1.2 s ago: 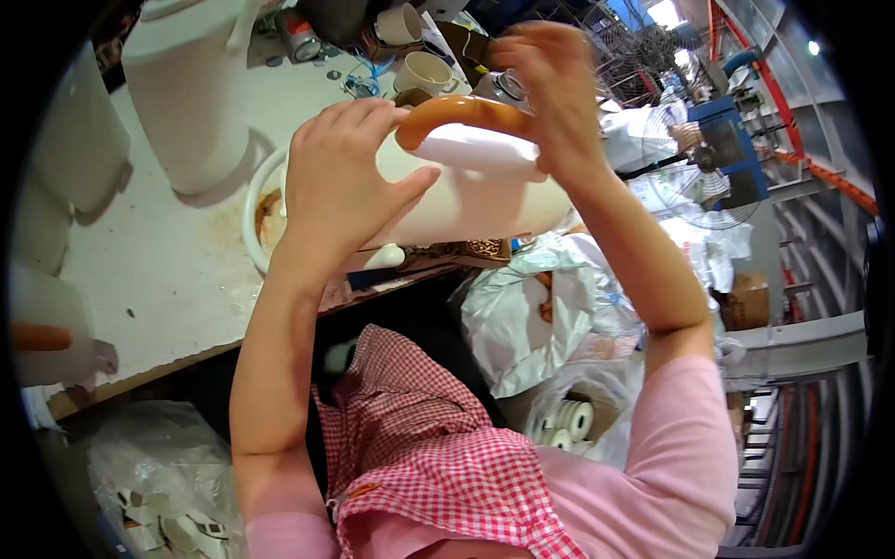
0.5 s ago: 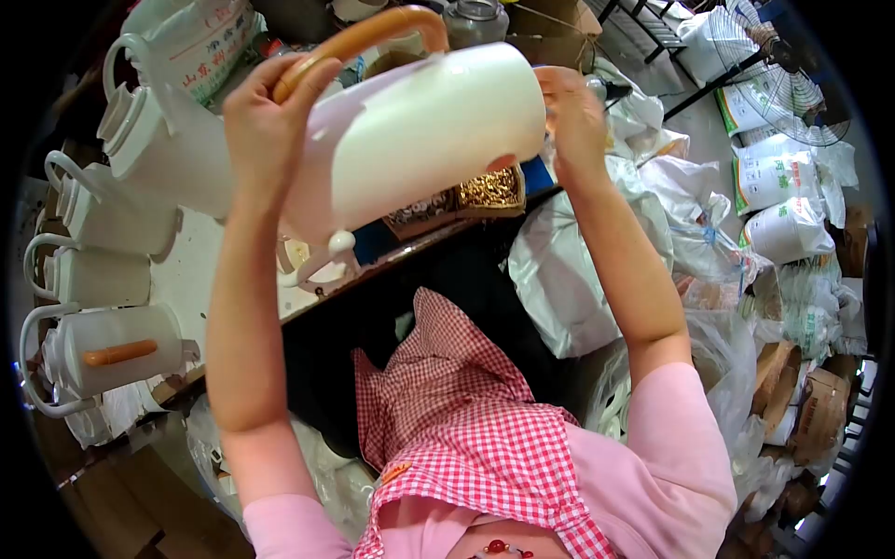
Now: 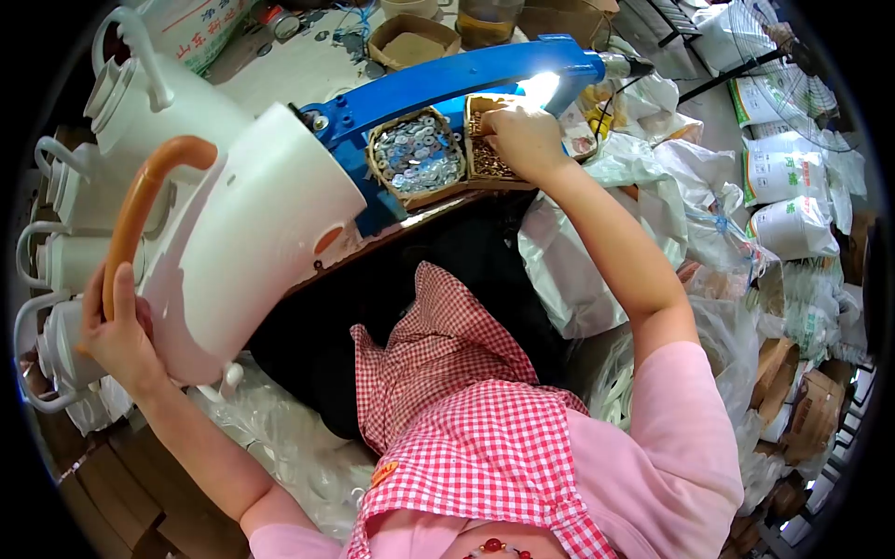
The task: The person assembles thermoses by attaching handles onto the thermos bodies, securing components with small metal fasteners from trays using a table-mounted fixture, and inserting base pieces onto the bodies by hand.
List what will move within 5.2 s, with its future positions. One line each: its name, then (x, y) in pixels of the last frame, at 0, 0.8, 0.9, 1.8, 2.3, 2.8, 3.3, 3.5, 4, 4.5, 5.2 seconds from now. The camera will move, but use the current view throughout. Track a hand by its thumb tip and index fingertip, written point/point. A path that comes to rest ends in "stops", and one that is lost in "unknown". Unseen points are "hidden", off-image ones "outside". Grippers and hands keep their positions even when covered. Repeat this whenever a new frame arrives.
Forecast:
white thermos body with orange handle: (245, 238) (242, 291) (242, 293) (256, 288) (256, 288) (250, 288) (232, 273) (217, 213) (245, 156) (265, 174) (273, 179)
small silver washer: hidden hidden hidden hidden (389, 162) (281, 97) (282, 104) hidden hidden hidden hidden
left hand: (124, 261)/(117, 254) (166, 322)/(156, 314) (166, 327)/(157, 318) (177, 331)/(167, 322) (180, 336)/(168, 326) (180, 336)/(168, 327) (145, 328)/(133, 320) (132, 258)/(115, 248) (164, 170)/(145, 163) (240, 84)/(218, 87) (275, 94)/(250, 102)
right hand: (491, 129)/(492, 128) (294, 96)/(284, 82) (291, 101)/(280, 89) (393, 157)/(392, 150) (400, 155)/(397, 152) (289, 89)/(286, 87) (297, 159)/(312, 169) (284, 144)/(283, 143) (343, 94)/(329, 92) stops

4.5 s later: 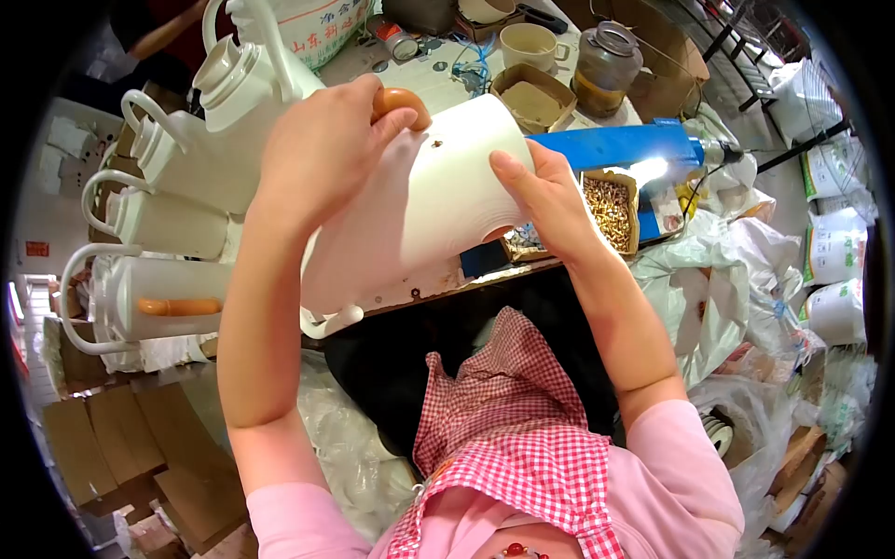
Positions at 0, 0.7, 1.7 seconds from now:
white thermos body with orange handle: (406, 210) (417, 219) (456, 223)
left hand: (394, 115)/(365, 108) (437, 140)/(404, 137) (441, 137)/(426, 134)
right hand: (499, 148)/(478, 146) (496, 151)/(474, 148) (506, 162)/(494, 158)

